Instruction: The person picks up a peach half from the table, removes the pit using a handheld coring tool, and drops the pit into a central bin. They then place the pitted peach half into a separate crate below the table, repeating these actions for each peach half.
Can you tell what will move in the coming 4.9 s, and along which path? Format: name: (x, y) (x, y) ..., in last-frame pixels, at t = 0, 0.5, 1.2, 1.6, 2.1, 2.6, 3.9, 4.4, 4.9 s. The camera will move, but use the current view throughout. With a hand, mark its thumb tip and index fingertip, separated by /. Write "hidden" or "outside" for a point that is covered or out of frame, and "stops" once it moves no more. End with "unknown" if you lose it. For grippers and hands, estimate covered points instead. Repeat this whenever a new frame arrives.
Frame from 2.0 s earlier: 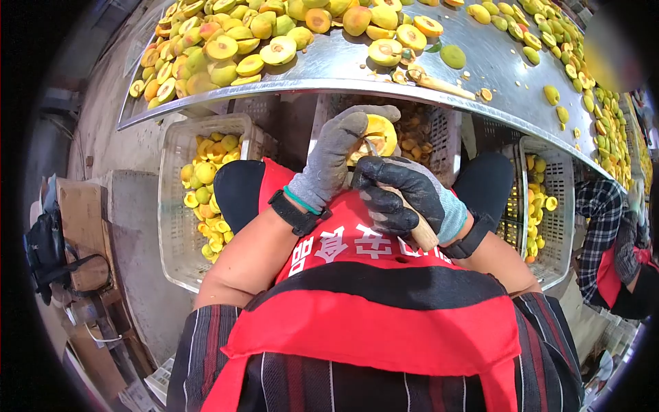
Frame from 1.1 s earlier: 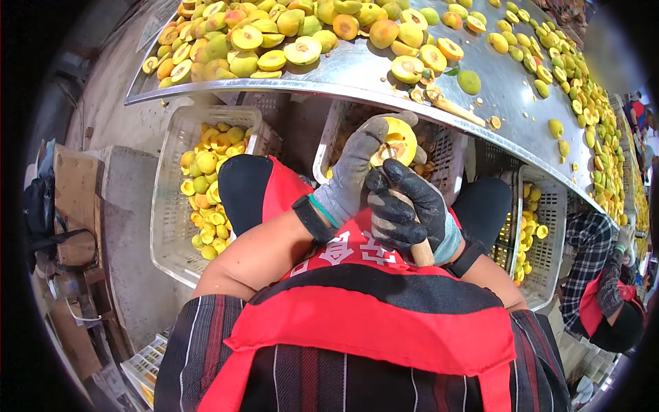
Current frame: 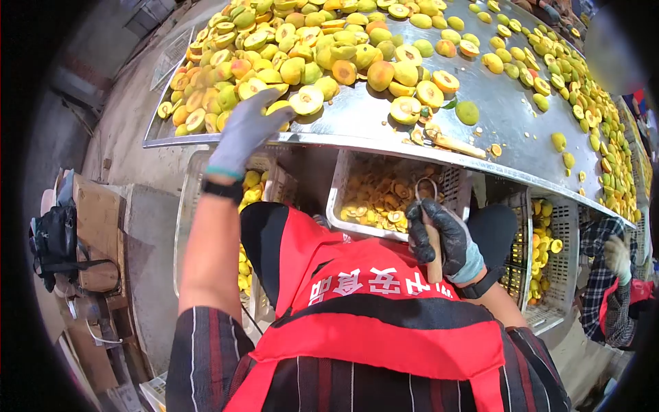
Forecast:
wooden-handled coring tool: (431, 233) (438, 195) (407, 206) (394, 208) (374, 211) (396, 251) (439, 224) (435, 215) (402, 188)
yellow peach half: (307, 100) (390, 128) (373, 171) (370, 178) (362, 184) (376, 196) hidden hidden hidden
yellow peach half: (278, 108) (278, 108) (278, 108) (278, 108) (278, 108) (278, 108) (278, 108) (339, 106) (366, 176)
left hand: (290, 112)/(277, 97) (376, 153)/(391, 119) (337, 152)/(371, 137) (365, 177)/(368, 140) (354, 179)/(358, 149) (377, 175)/(394, 179) (256, 120)/(253, 113) (340, 123)/(343, 100) (342, 160)/(372, 142)
right hand: (431, 204)/(412, 216) (445, 159)/(420, 171) (395, 206)/(404, 198) (382, 215)/(387, 206) (365, 222)/(369, 215) (367, 231)/(372, 246) (444, 192)/(427, 208) (438, 179)/(416, 197) (379, 184)/(384, 170)

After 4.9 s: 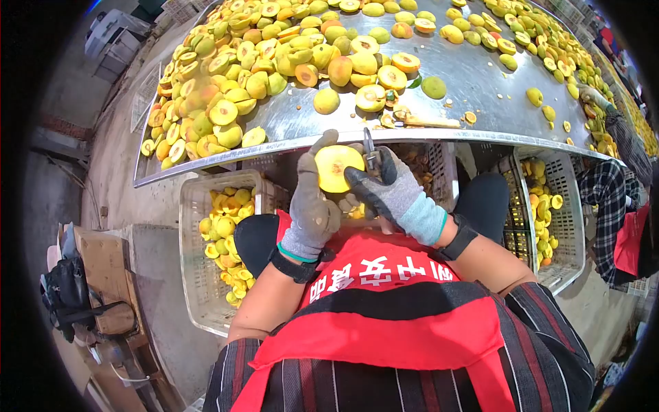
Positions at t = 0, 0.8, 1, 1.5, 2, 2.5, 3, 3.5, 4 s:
wooden-handled coring tool: (375, 172) (366, 219) (378, 232) (396, 195) (429, 197) (417, 206) (373, 196) (366, 192) (360, 195)
yellow peach half: (339, 168) (346, 181) (350, 177) (371, 157) hidden hidden hidden hidden hidden
yellow peach half: hidden hidden hidden hidden hidden (239, 108) (341, 163) (340, 168) (345, 177)
left hand: (307, 157)/(336, 135) (333, 158)/(352, 155) (336, 155)/(356, 149) (356, 137)/(366, 127) (237, 174)/(231, 164) (243, 111)/(225, 98) (327, 159)/(342, 135) (320, 161)/(335, 136) (336, 165)/(341, 150)
right hand: (350, 172)/(355, 159) (343, 216)/(348, 211) (353, 207)/(348, 233) (389, 168)/(383, 190) (430, 161)/(417, 181) (412, 174)/(399, 194) (357, 191)/(349, 197) (357, 201)/(372, 181) (354, 209)/(361, 198)

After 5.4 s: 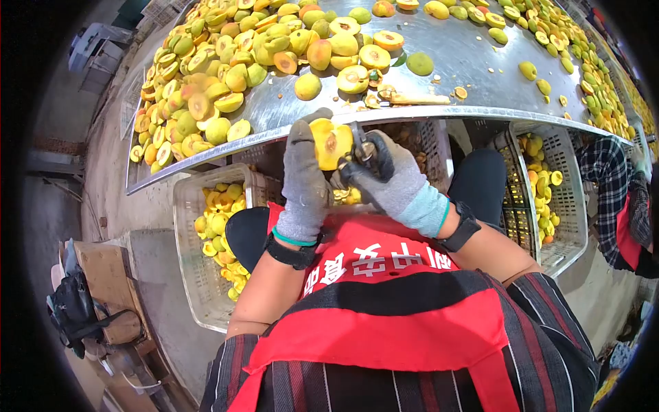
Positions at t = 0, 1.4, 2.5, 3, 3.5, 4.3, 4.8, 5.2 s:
wooden-handled coring tool: (364, 160) (346, 177) (376, 206) (374, 212) (379, 206) (400, 187) (402, 189) (381, 164)
yellow peach half: (332, 143) (332, 150) (339, 157) (346, 161) (350, 151) (220, 180) hidden hidden
small green-yellow peach half: (239, 130) (239, 130) (239, 130) (239, 130) (239, 130) (239, 130) (270, 127) (318, 124)
left hand: (292, 127)/(325, 115) (320, 128)/(326, 120) (339, 139)/(350, 136) (348, 141)/(359, 142) (327, 127)/(358, 124) (198, 170)/(212, 157) (255, 127)/(241, 122) (302, 126)/(311, 94)
right hand: (344, 170)/(351, 144) (334, 186)/(341, 177) (341, 197)/(344, 203) (339, 196)/(348, 210) (350, 172)/(352, 199) (388, 155)/(371, 176) (404, 144)/(382, 182) (378, 121)/(357, 145)

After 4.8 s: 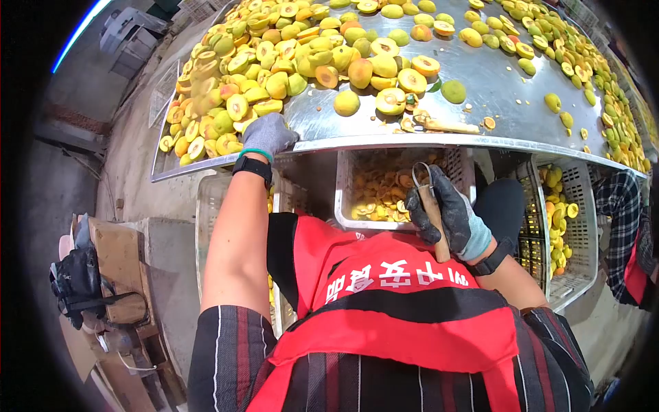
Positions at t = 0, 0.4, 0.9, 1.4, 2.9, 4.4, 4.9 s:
wooden-handled coring tool: (431, 211) (415, 186) (403, 206) (386, 197) (441, 200) (401, 220) (396, 225)
small green-yellow peach half: (317, 139) (363, 143) (357, 170) (366, 177) (280, 175) hidden hidden
green-yellow peach half: (257, 132) (257, 132) (257, 132) (257, 132) (257, 132) (359, 169) (373, 181)
left hand: (294, 135)/(279, 129) (349, 143)/(357, 113) (335, 155)/(366, 150) (345, 160)/(374, 150) (283, 179)/(271, 158) (336, 160)/(350, 134) (351, 160)/(363, 140)
right hand: (437, 169)/(413, 203) (417, 146)/(395, 165) (382, 179)/(377, 188) (375, 207)/(372, 190) (439, 162)/(429, 180) (381, 189)/(374, 208) (373, 192)/(374, 215)

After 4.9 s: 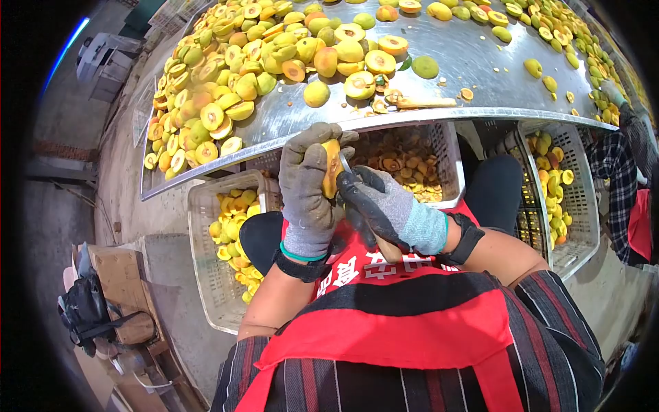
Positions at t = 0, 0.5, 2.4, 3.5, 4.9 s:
wooden-handled coring tool: (369, 211) (353, 190) (403, 179) (374, 171) (377, 217)
green-yellow peach half: (331, 168) (337, 169) (343, 124) hidden hidden
yellow peach half: (232, 146) (232, 146) (232, 146) (324, 149) (339, 174)
left hand: (309, 150)/(321, 128) (323, 152)/(339, 137) (343, 131)/(335, 104) (325, 142)/(331, 125) (337, 155)/(352, 160)
right hand: (339, 179)/(346, 203) (342, 198)/(345, 197) (391, 139)/(382, 159) (356, 161)/(346, 153) (342, 207)/(347, 208)

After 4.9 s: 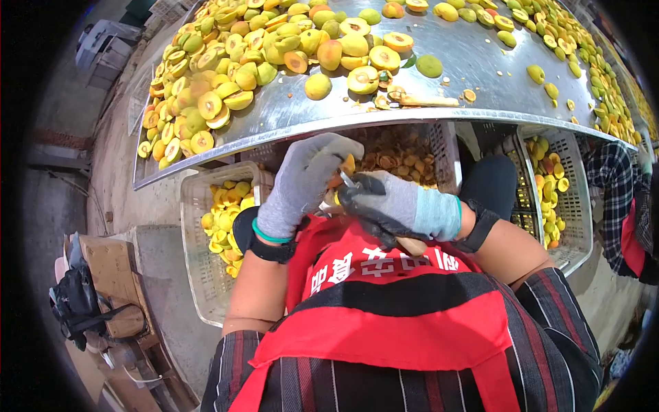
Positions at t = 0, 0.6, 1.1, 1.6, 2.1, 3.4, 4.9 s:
wooden-handled coring tool: (379, 214) (396, 189) (422, 176) (418, 190) (367, 169) (353, 182) (401, 201)
yellow peach half: (344, 169) (334, 147) hidden hidden hidden hidden hidden
yellow peach half: (318, 87) (318, 87) (318, 87) (324, 85) (329, 142) (357, 158) (374, 147)
left hand: (341, 149)/(355, 155) (304, 125)/(343, 126) (236, 145)/(228, 137) (332, 93)/(322, 79) (291, 124)/(326, 105) (342, 142)/(358, 136) (358, 119)/(381, 122)
right hand: (344, 202)/(348, 204) (383, 147)/(370, 176) (416, 141)/(402, 161) (406, 156)/(394, 178) (348, 171)/(350, 167) (340, 199)/(346, 194) (377, 162)/(375, 189)

